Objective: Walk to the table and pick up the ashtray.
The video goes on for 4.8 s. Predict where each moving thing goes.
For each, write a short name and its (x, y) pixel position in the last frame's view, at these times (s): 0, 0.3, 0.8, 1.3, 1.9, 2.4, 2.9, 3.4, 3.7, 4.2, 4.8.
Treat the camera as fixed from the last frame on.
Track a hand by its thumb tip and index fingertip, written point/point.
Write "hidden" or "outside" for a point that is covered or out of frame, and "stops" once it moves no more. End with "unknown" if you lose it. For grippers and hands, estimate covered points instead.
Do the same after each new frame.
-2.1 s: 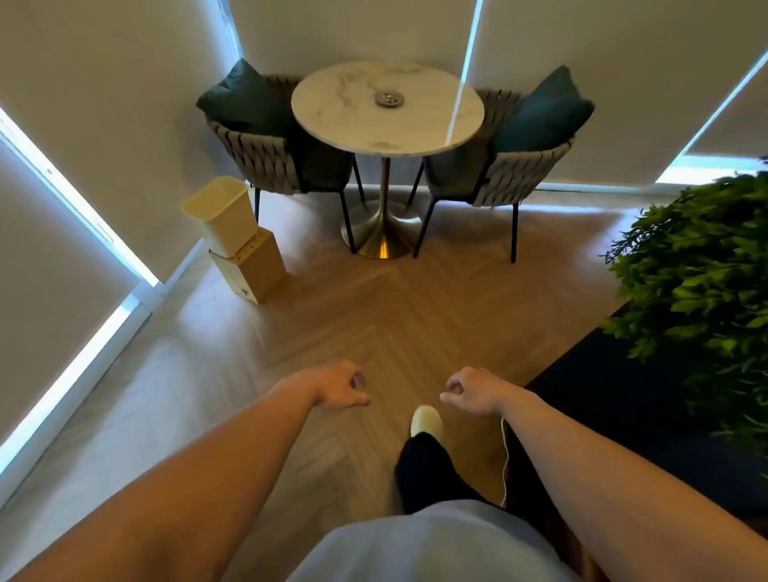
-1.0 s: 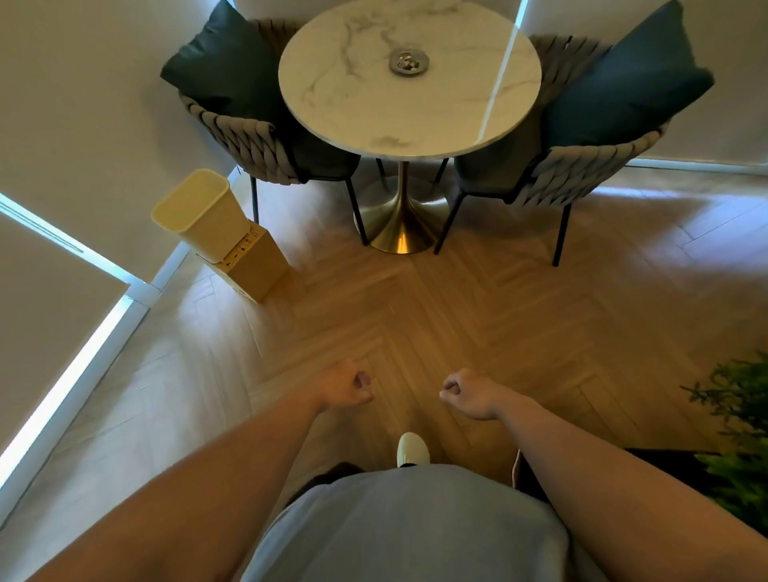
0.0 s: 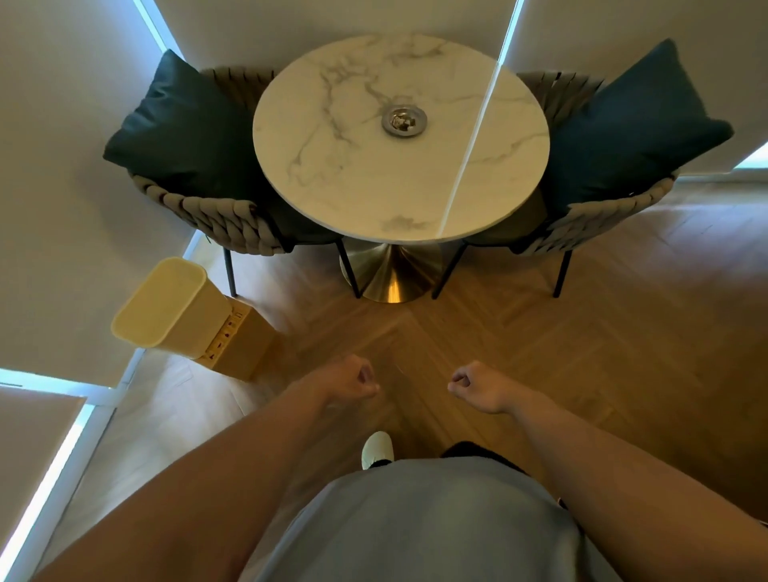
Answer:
left hand: (378, 387)/(373, 379) (376, 359)/(374, 353) (397, 280)/(391, 279) (412, 232)/(405, 234) (395, 188)/(389, 192) (384, 158)/(379, 163) (383, 141)/(371, 130) (394, 134)/(382, 107) (399, 139)/(384, 105) (404, 136)/(386, 114) (410, 144)/(402, 112)
right hand: (448, 384)/(453, 376) (442, 350)/(447, 348) (451, 274)/(454, 275) (458, 223)/(461, 233) (436, 188)/(440, 196) (421, 161)/(427, 169) (428, 129)/(431, 129) (417, 135)/(424, 108) (415, 138)/(421, 104) (412, 136)/(419, 111) (416, 143)/(420, 114)

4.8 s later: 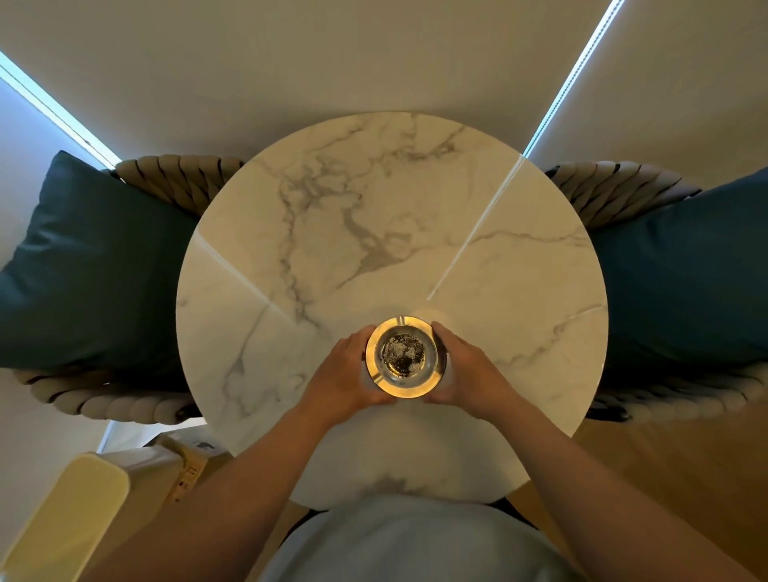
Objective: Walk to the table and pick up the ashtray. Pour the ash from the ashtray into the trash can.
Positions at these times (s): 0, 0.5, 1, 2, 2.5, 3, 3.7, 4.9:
round metal ashtray: (404, 356) (395, 379) (360, 415) outside outside outside outside outside
left hand: (401, 402)/(390, 330) (389, 440)/(377, 348) (344, 476)/(352, 377) outside outside outside outside outside
right hand: (411, 400)/(419, 328) (408, 437)/(424, 337) (361, 482)/(391, 385) outside/(387, 515) outside outside outside outside

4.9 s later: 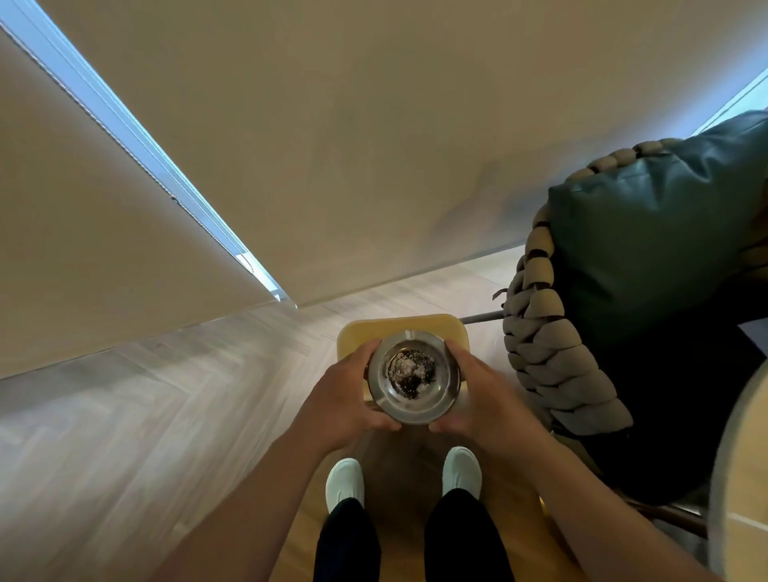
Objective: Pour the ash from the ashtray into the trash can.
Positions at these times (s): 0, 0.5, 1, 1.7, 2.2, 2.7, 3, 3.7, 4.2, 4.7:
round metal ashtray: (413, 377) (403, 353) (399, 348) (405, 351) (416, 353) (408, 340) (411, 344) (417, 343) (422, 351) (420, 358)
left hand: (406, 429)/(393, 343) (402, 390)/(387, 331) (403, 386)/(382, 330) (401, 388)/(390, 320) (387, 400)/(355, 312) stops
right hand: (425, 426)/(436, 340) (426, 359)/(423, 332) (425, 355)/(424, 349) (430, 361)/(430, 361) (441, 362)/(441, 360) (437, 357)/(434, 344) (441, 369)/(439, 350) (442, 360)/(438, 349) (446, 363)/(445, 359) (445, 363)/(444, 360)

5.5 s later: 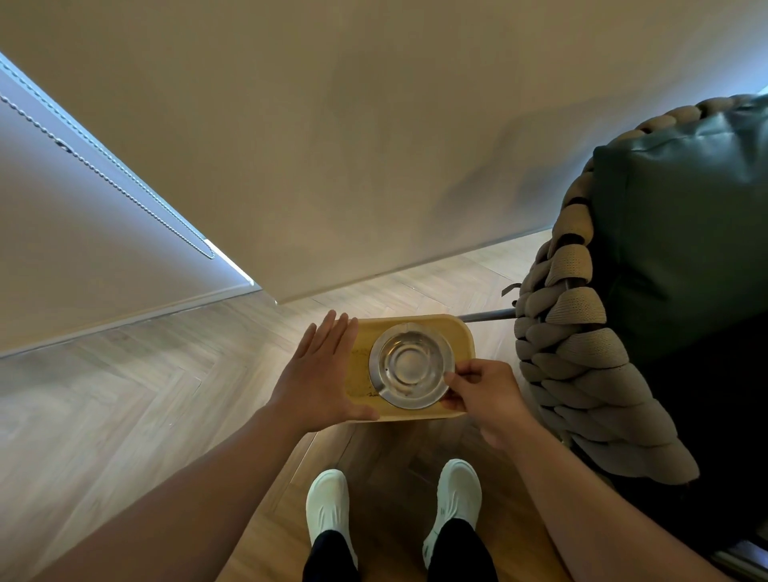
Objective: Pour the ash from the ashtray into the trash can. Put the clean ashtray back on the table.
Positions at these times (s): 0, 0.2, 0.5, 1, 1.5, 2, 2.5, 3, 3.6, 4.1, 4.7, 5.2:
round metal ashtray: (410, 366) (407, 367) (404, 376) (366, 445) outside outside hidden hidden hidden hidden outside outside
left hand: (385, 411)/(355, 314) (404, 416)/(383, 323) (399, 441)/(385, 328) (344, 561)/(334, 379) outside/(335, 532) unknown
right hand: (446, 376)/(443, 372) (444, 377)/(440, 375) (443, 390)/(442, 377) (369, 554)/(401, 380) outside/(435, 529) outside unknown

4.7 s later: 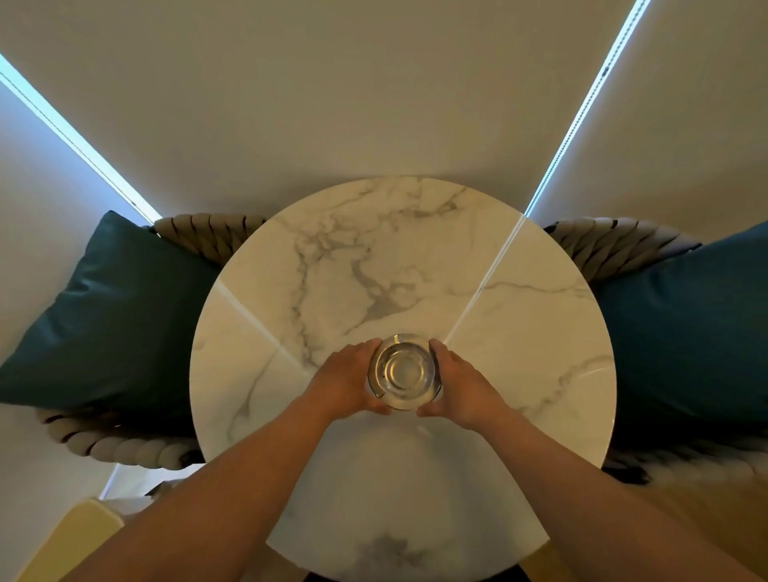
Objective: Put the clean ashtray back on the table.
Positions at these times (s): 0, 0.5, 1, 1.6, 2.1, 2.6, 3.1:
round metal ashtray: (403, 372) (385, 360) (388, 355) (391, 346) stops
left hand: (395, 415)/(386, 347) (369, 393)/(369, 339) (377, 390)/(366, 333) (392, 378)/(365, 333) (386, 377)/(376, 330) (389, 382)/(378, 322) (388, 378)/(378, 324)
right hand: (415, 415)/(429, 341) (390, 398)/(412, 337) (399, 388)/(416, 335) (407, 372)/(414, 320) (400, 378)/(423, 339) (393, 381)/(420, 342) (393, 377)/(421, 338)

